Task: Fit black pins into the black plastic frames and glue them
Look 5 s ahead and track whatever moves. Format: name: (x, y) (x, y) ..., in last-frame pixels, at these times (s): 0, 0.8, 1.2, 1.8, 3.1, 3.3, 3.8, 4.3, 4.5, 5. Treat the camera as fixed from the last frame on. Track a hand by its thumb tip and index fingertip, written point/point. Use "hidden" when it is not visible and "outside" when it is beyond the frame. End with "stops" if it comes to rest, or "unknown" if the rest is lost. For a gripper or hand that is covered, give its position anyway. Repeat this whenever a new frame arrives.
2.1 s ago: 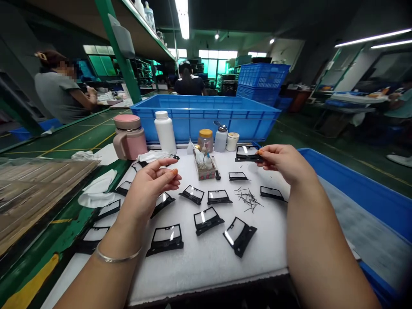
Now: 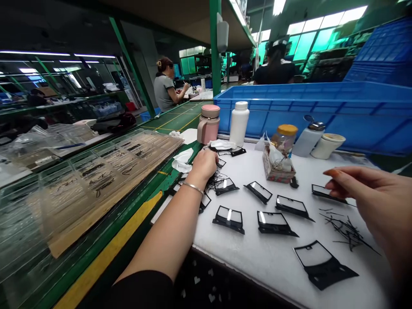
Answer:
black plastic frame with clear window: (219, 162) (296, 177) (349, 156) (348, 160) (288, 180) (289, 181) (288, 182) (293, 175) stops
left hand: (212, 164)/(219, 163) (287, 187)/(295, 190) (340, 230)/(335, 232) (354, 241)/(354, 246) (290, 185)/(294, 190) (288, 185)/(292, 189) (289, 184)/(292, 187) (291, 177)/(280, 156) (295, 178)/(288, 167) (293, 180)/(286, 174)
right hand: (333, 173)/(333, 172) (308, 185)/(292, 187) (357, 163)/(348, 169) (354, 167)/(355, 169) (298, 185)/(284, 186) (298, 185)/(284, 187) (295, 188)/(282, 187) (305, 183)/(290, 180) (301, 184)/(288, 181) (301, 187)/(286, 179)

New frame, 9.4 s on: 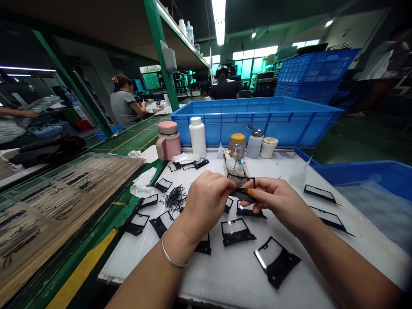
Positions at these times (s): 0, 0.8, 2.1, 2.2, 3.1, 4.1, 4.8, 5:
left hand: (232, 187)/(235, 190) (233, 187)/(237, 189) (241, 186)/(236, 185) (240, 185)/(236, 185) (240, 186)/(236, 186) (237, 180)/(235, 174) (236, 182)/(234, 173) (234, 178)/(229, 168)
right hand: (246, 188)/(242, 191) (248, 188)/(239, 186) (245, 192)/(246, 192) (245, 192)/(245, 191) (245, 191)/(244, 190) (256, 180)/(247, 188) stops

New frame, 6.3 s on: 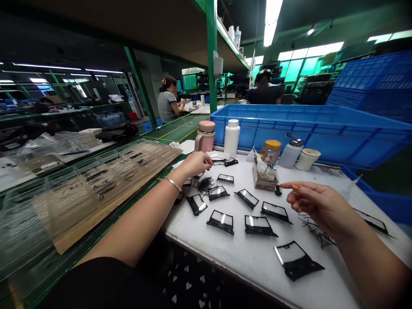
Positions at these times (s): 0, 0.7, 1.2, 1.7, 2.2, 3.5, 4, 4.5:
black plastic frame with clear window: (218, 193) (218, 193) (222, 190) (225, 187) (303, 184) (331, 168) (292, 182) (278, 184)
left hand: (209, 168)/(212, 169) (214, 192)/(213, 196) (214, 193)/(215, 194) (215, 187)/(216, 190) (292, 192)/(294, 191) (315, 215)/(318, 225) (290, 193)/(279, 190) (278, 192)/(281, 192)
right hand: (290, 187)/(281, 185) (289, 187)/(281, 185) (290, 187)/(281, 184) (287, 192)/(278, 193) (313, 180)/(307, 185) (346, 172)/(335, 173) (298, 179)/(294, 188) (288, 183)/(274, 185)

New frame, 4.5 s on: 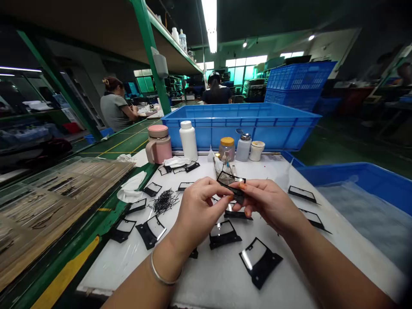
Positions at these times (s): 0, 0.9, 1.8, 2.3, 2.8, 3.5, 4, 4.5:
left hand: (231, 196)/(234, 195) (232, 195)/(229, 195) (227, 195)/(219, 193) (231, 193)/(230, 195) stops
right hand: (238, 185)/(228, 188) (238, 185)/(227, 192) (238, 184)/(228, 190) (236, 186)/(227, 189) (233, 189)/(225, 195) (233, 205)/(222, 196) (229, 204)/(220, 198) (230, 204)/(220, 196)

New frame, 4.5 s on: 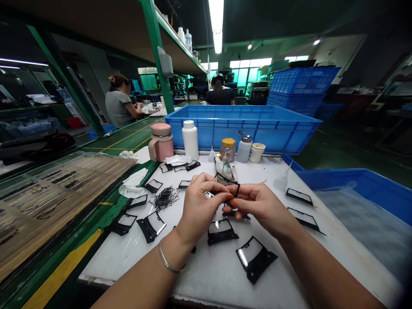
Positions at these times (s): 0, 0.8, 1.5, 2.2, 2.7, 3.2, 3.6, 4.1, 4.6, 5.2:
black plastic frame with clear window: (226, 189) (228, 189) (226, 187) (223, 187) (224, 188) (225, 189) (232, 184) (234, 181) (232, 182) (231, 183)
left hand: (229, 192)/(231, 193) (229, 192)/(229, 194) (223, 186)/(215, 173) (225, 187)/(220, 184) (227, 188)/(222, 185) (228, 189)/(222, 185) (192, 165)/(184, 154) (178, 192)/(176, 189) (175, 187)/(177, 189) (220, 183)/(222, 180)
right hand: (229, 201)/(220, 194) (229, 202)/(219, 191) (230, 194)/(223, 191) (232, 195)/(221, 192) (232, 196)/(223, 199) (230, 195)/(226, 201) (236, 192)/(238, 194) (237, 188)/(237, 189) (237, 188)/(235, 192) (235, 186)/(234, 194)

